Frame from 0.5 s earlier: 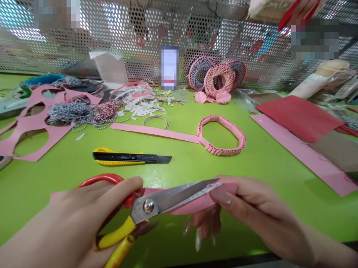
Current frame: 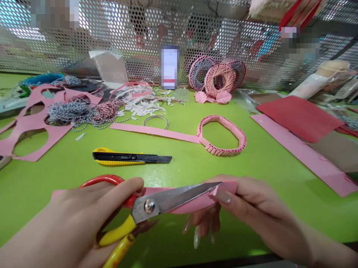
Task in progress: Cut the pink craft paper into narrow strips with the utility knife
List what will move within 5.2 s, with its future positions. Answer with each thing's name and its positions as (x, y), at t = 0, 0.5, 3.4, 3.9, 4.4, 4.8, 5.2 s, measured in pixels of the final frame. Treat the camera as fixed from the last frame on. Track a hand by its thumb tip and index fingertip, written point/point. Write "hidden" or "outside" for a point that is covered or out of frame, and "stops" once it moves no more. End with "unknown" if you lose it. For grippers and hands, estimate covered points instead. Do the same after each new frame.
scissors with red and yellow handles: hidden (131, 181) (82, 133) (65, 142) (75, 145) (73, 147) (66, 148)
folded pink paper strip: (154, 193) (158, 172) (141, 178) (141, 178) (141, 178) (141, 177) (150, 173)
right hand: (209, 189)/(186, 224) (203, 158)/(194, 146) outside unknown

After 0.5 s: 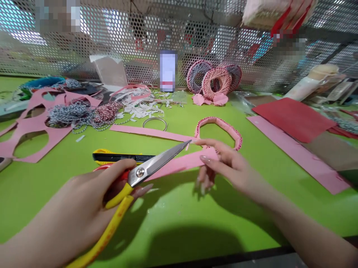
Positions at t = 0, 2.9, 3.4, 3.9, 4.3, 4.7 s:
scissors with red and yellow handles: (131, 181) (83, 135) (66, 144) (75, 146) (73, 148) (67, 150)
folded pink paper strip: (157, 172) (141, 178) (141, 178) (141, 178) (140, 177) (149, 174)
left hand: (136, 185)/(136, 174) (98, 133)/(87, 126) (84, 147)/(75, 133) (78, 149)/(75, 139) (73, 146)/(72, 138) (140, 175)/(146, 159)
right hand: (200, 158)/(192, 146) outside unknown

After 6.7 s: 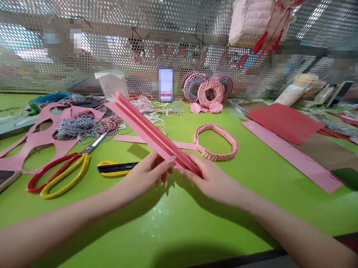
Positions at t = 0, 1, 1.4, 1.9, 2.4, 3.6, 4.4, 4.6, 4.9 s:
folded pink paper strip: (157, 139) (173, 144) (169, 134) (175, 150) (182, 169) (177, 175) (182, 136) (196, 117) (204, 107)
left hand: (175, 158)/(171, 164) (185, 161)/(180, 164) (179, 153)/(178, 163) (176, 150)/(169, 161) (178, 151)/(170, 160) (173, 146)/(164, 161) (186, 166)/(171, 181) (195, 198)/(189, 218) (175, 190)/(178, 195)
right hand: (179, 170)/(172, 159) (181, 159)/(174, 149) (178, 166)/(170, 168) (179, 171)/(177, 188) (177, 174)/(174, 189) (169, 141)/(158, 148) (168, 46)/(162, 69) (209, 27)/(192, 41) (216, 26)/(207, 40)

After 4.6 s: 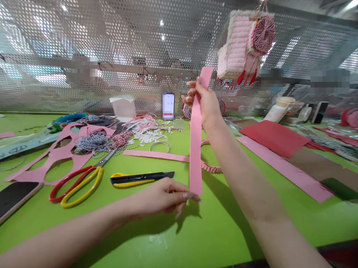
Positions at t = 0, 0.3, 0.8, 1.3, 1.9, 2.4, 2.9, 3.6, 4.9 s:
folded pink paper strip: (196, 136) (202, 127) (177, 144) (175, 141) (171, 155) (164, 147) (183, 140) (176, 176) (183, 152)
left hand: (198, 203)/(193, 222) (181, 196)/(183, 202) (182, 170)/(178, 182) (174, 156)/(171, 157) (168, 149)/(165, 155) (131, 120)/(131, 121) (126, 116)/(128, 114) (187, 173)/(179, 179) (137, 131)/(141, 130)
right hand: (202, 74)/(191, 83) (206, 74)/(201, 83) (176, 118)/(167, 127) (182, 164)/(174, 170) (180, 173)/(176, 185) (182, 171)/(179, 184) (194, 161)/(188, 172) (178, 192)/(169, 195) (185, 167)/(180, 175)

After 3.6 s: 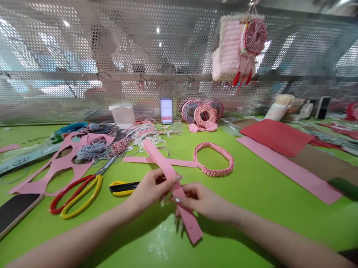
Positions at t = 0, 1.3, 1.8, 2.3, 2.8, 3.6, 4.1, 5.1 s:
folded pink paper strip: (173, 182) (180, 158) (174, 171) (178, 175) (172, 147) (191, 143) (169, 157) (156, 150)
left hand: (184, 179)/(177, 185) (134, 138)/(138, 137) (172, 164)/(164, 173) (182, 175)/(177, 190) unknown
right hand: (174, 199)/(167, 202) (183, 172)/(179, 180) (176, 187)/(172, 196) (168, 149)/(160, 154) (169, 123)/(161, 126) (193, 113)/(189, 112) (161, 137)/(158, 138) (149, 147)/(152, 159)

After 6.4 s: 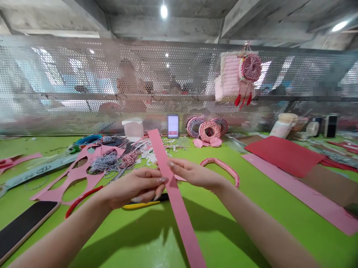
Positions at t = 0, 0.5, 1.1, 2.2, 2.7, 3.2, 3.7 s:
folded pink paper strip: (172, 186) (180, 189) (236, 157) (162, 156) (157, 164) (164, 139) (164, 170)
left hand: (169, 180)/(160, 196) (185, 195)/(175, 209) unknown
right hand: (164, 167)/(155, 173) (166, 152)/(157, 168) (238, 116)/(233, 113) (161, 170)/(161, 179) (162, 180)/(169, 190) (176, 159)/(178, 173) (183, 194)/(182, 209)

